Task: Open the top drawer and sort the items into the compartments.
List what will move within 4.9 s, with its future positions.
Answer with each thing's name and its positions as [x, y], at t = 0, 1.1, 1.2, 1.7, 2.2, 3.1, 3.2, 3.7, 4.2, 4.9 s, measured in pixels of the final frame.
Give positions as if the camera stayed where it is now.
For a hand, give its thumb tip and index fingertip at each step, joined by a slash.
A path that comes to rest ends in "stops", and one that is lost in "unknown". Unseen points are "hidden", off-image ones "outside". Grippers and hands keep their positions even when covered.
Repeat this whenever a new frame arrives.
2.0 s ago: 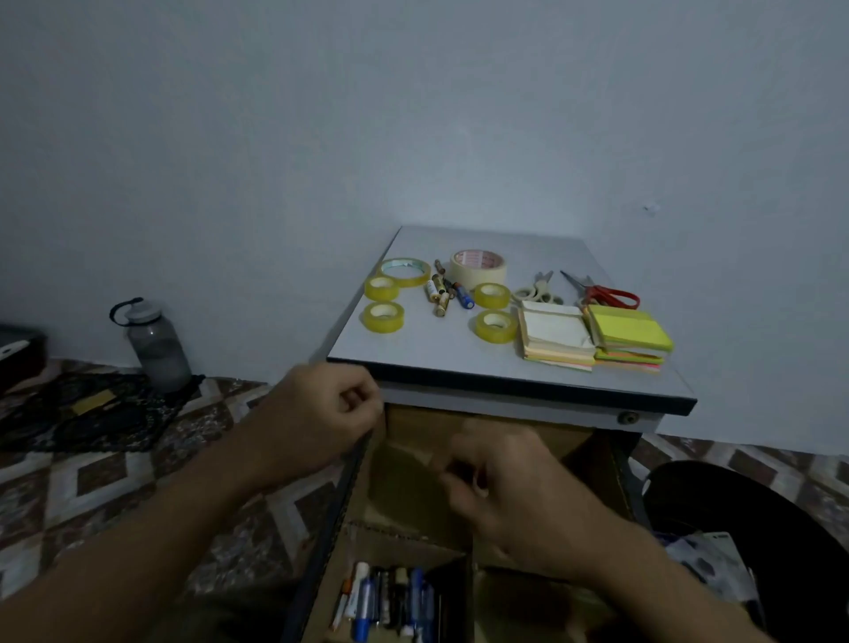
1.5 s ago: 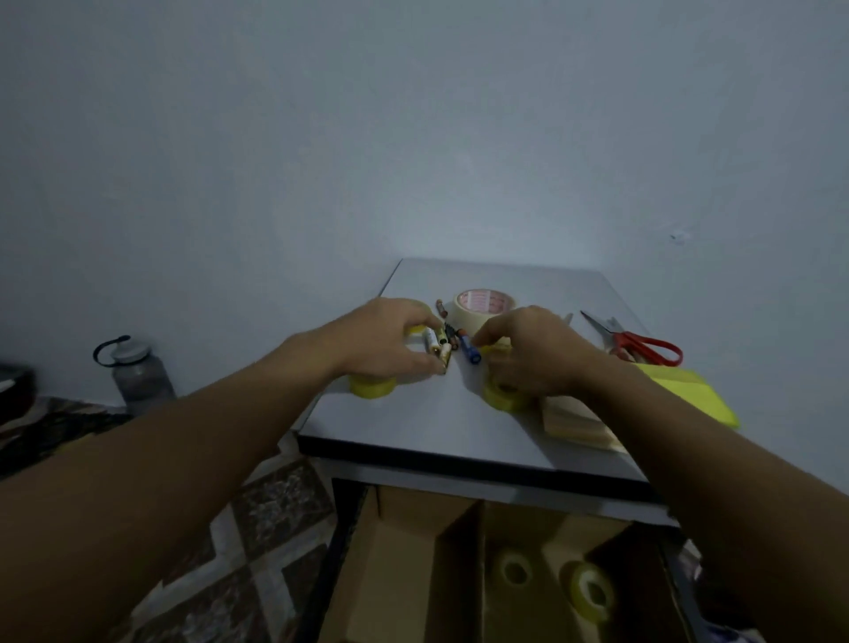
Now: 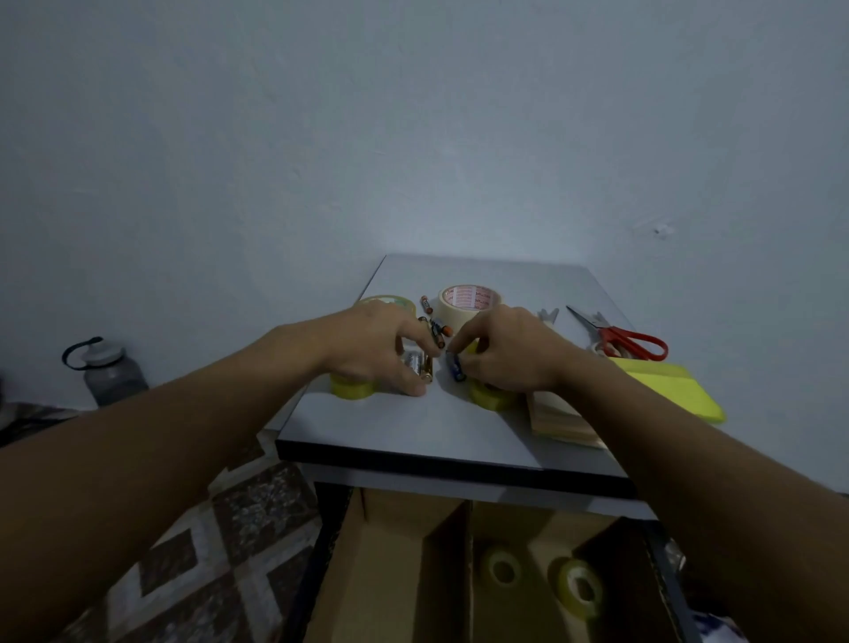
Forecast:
silver and gold batteries: [421, 366] [406, 431] [406, 429] [384, 468] outside hidden hidden hidden hidden hidden
blue battery: [456, 367] [449, 378] [449, 378] [455, 376] [505, 478] [500, 636] outside hidden hidden hidden
left hand: [431, 386]/[444, 351] [420, 456]/[436, 420] [422, 455]/[438, 419] [398, 502]/[409, 452] outside outside outside/[316, 623] [276, 638]/[316, 600] [277, 642]/[313, 595] [368, 323]/[379, 324]
right hand: [459, 356]/[445, 350] [445, 395]/[426, 368] [451, 393]/[425, 369] [447, 389]/[436, 358] [493, 487]/[482, 440] [484, 638]/[472, 574] outside/[447, 608] outside outside [480, 356]/[462, 346]

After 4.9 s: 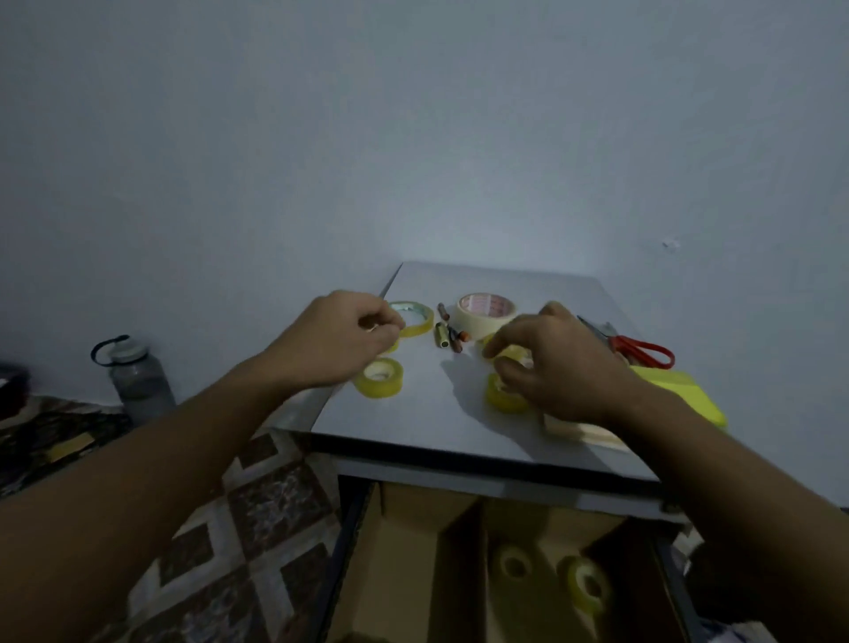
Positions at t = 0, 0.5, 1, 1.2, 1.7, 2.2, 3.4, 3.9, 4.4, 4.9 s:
gold and red batteries: [442, 335] [442, 335] [436, 350] [432, 359] [423, 355] [424, 344] [435, 360] [436, 357] [445, 366] [439, 365]
black batteries: [455, 341] [456, 340] [459, 343] [457, 347] [456, 354] [452, 352] [451, 351] [451, 351] [473, 324] [513, 340]
left hand: [395, 326]/[405, 327] [448, 307]/[455, 298] [450, 325]/[455, 324] [447, 335]/[453, 335] [433, 368]/[434, 335] [436, 350]/[432, 335] [428, 371]/[429, 355] [428, 362]/[425, 351] [439, 362]/[444, 358] [424, 368]/[423, 361]
right hand: [498, 359]/[481, 349] [465, 337]/[444, 334] [470, 354]/[453, 350] [469, 353]/[450, 352] [458, 358]/[458, 350] [459, 352]/[457, 347] [454, 347]/[457, 345] [456, 346]/[457, 344] [482, 321]/[486, 313] [524, 346]/[532, 345]

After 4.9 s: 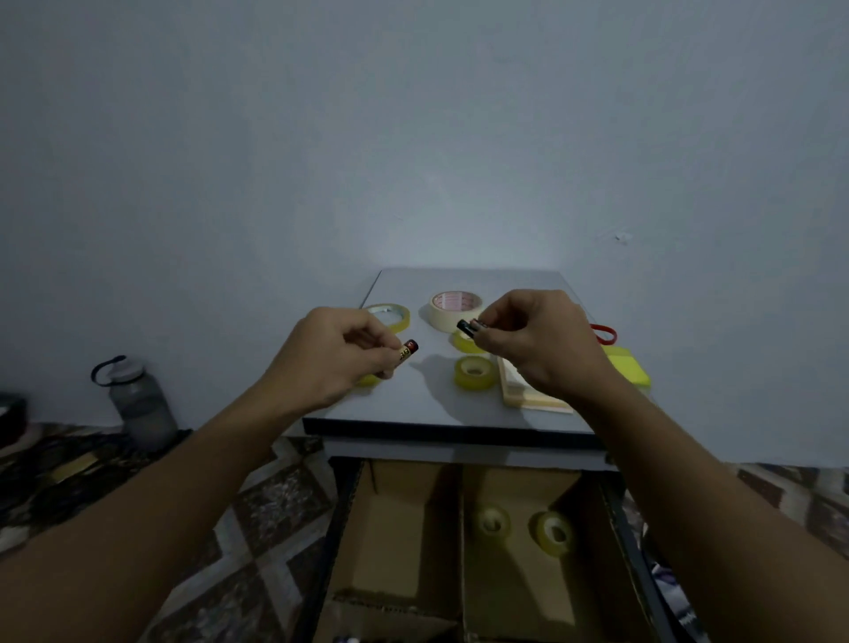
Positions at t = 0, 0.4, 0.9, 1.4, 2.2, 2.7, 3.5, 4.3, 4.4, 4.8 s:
gold and red batteries: [405, 351] [384, 523] hidden hidden hidden hidden hidden hidden hidden hidden
black batteries: [468, 327] [485, 440] [478, 547] [490, 560] hidden hidden hidden hidden hidden hidden
left hand: [394, 356]/[393, 350] [378, 526]/[373, 524] outside outside [326, 562]/[336, 568] [316, 560]/[327, 566] [317, 564]/[328, 569] [312, 499]/[322, 492] [319, 455]/[324, 442] [381, 377]/[360, 336]
right hand: [476, 331]/[483, 330] [493, 448]/[499, 448] [487, 549]/[491, 551] [498, 563]/[503, 561] [404, 632]/[391, 639] outside outside [395, 584]/[387, 594] [427, 512]/[418, 513] [466, 369]/[472, 339]

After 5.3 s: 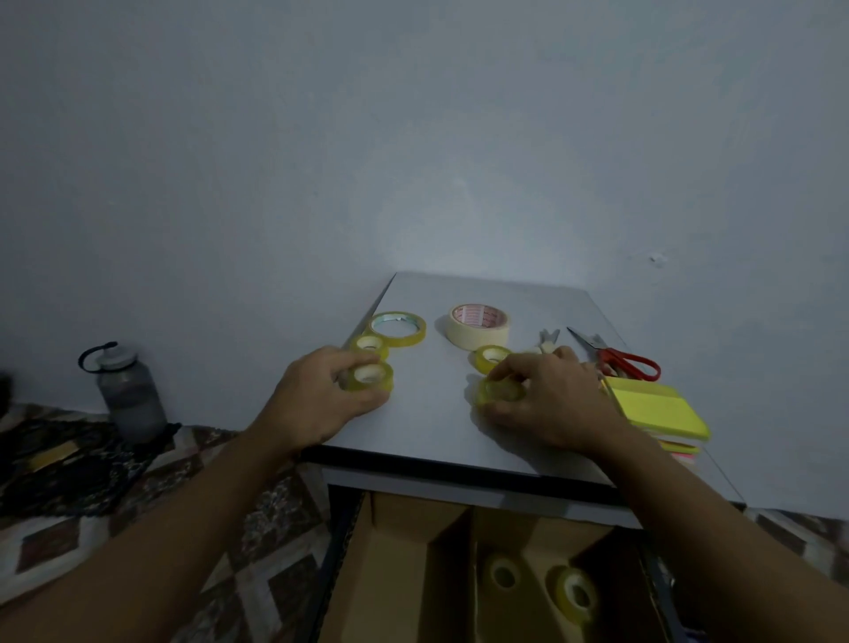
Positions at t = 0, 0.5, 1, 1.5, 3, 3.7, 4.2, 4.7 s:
small yellow tape roll: [369, 378] [370, 336] [373, 347] [374, 387] [581, 576] hidden hidden [585, 576]
small yellow tape roll: [369, 346] [372, 354] [375, 364] [376, 410] hidden hidden hidden hidden
small yellow tape roll: [500, 392] [493, 347] [485, 357] [507, 376] [723, 547] [618, 573] [510, 557] [504, 560]
small yellow tape roll: [492, 358] [491, 364] [483, 374] [501, 399] [732, 581] [627, 613] [510, 588] hidden
left hand: [393, 396]/[378, 355] [385, 348]/[372, 318] [385, 366]/[375, 333] [392, 417]/[378, 363] [588, 628]/[575, 532] [420, 550]/[417, 511] [373, 597]/[383, 546] [371, 589]/[386, 564]
right hand: [480, 399]/[489, 372] [475, 358]/[488, 335] [466, 371]/[480, 342] [492, 401]/[502, 362] [708, 576]/[725, 529] [611, 611]/[617, 552] [509, 587]/[507, 533] [500, 589]/[504, 530]

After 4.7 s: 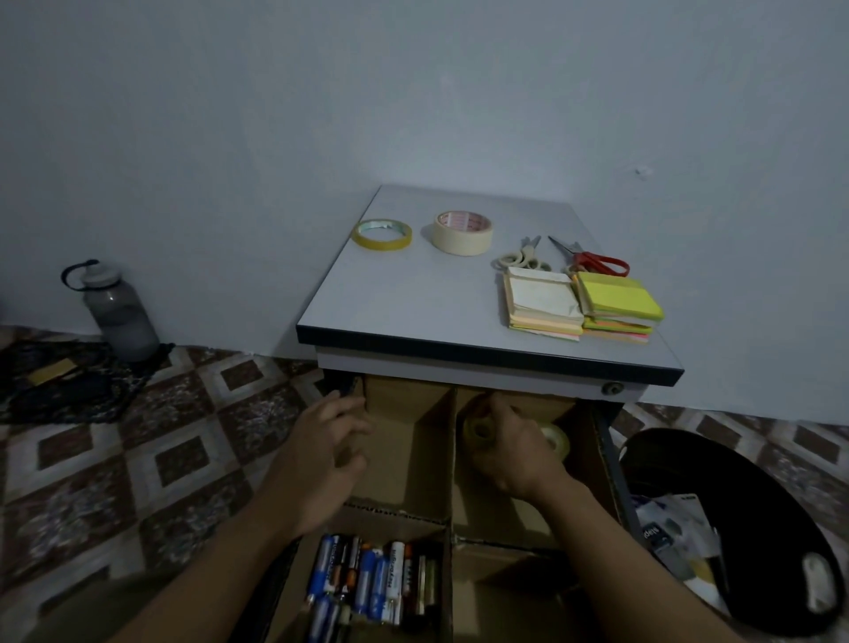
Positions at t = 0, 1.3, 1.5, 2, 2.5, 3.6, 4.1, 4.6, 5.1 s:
wide thin yellow tape ring: [383, 235] [385, 233] [386, 235] [375, 240] [376, 282] [404, 440] [482, 456] [498, 480] [496, 486]
cream masking tape roll: [463, 232] [460, 231] [457, 231] [461, 220] [523, 258] [503, 495] [513, 506] stops
left hand: [366, 447]/[378, 428] [393, 239]/[383, 216] [396, 247]/[384, 234] [389, 244]/[372, 229] [393, 302]/[375, 270] [420, 489]/[413, 438] [509, 502]/[490, 439] [539, 526]/[513, 457] [533, 530]/[513, 445]
right hand: [476, 450]/[481, 406] [472, 231]/[476, 213] [463, 232]/[463, 225] [471, 226]/[469, 224] [542, 281]/[535, 262] [520, 518]/[506, 495] [627, 434]/[621, 419] [633, 430]/[630, 416] [616, 439]/[612, 425]

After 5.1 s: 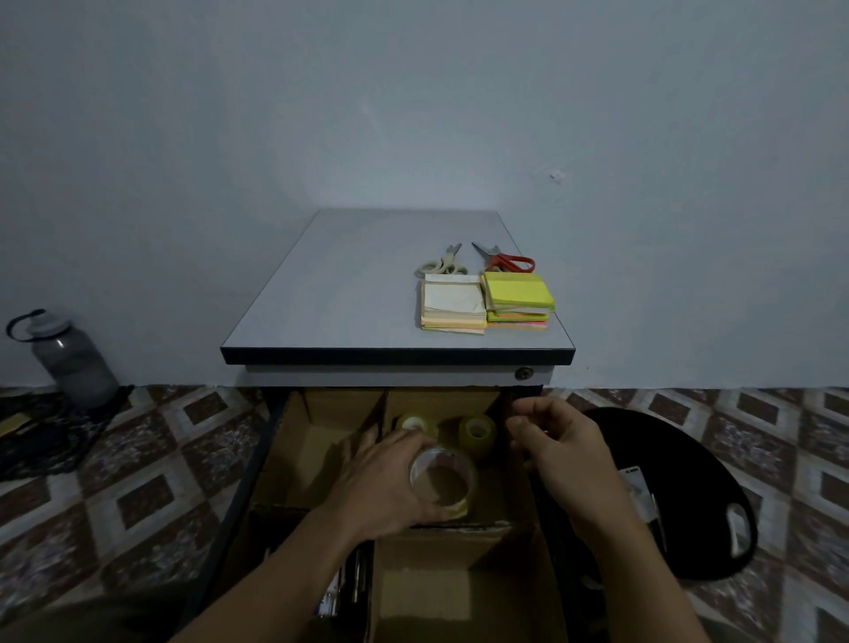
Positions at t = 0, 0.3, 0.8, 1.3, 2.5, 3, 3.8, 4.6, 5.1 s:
small white-handled scissors: [444, 262] [444, 262] [444, 262] [444, 262] [429, 230] [319, 265] [340, 471] [315, 491] [315, 491]
red-handled scissors: [504, 260] [504, 260] [504, 260] [504, 260] [505, 227] [469, 235] [427, 365] [367, 425] [322, 449]
left hand: [454, 510]/[438, 436] [455, 507]/[439, 436] [406, 384]/[411, 360] [450, 247]/[445, 233] [429, 238]/[434, 221] [322, 278]/[331, 260] [344, 467]/[351, 448] [268, 461]/[283, 435] [261, 458]/[281, 429]
right hand: [515, 416]/[510, 404] [515, 418]/[510, 406] [521, 385]/[514, 375] [528, 240]/[520, 235] [506, 232]/[510, 221] [477, 257]/[473, 231] [439, 390]/[434, 369] [384, 452]/[374, 431] [321, 468]/[324, 447]

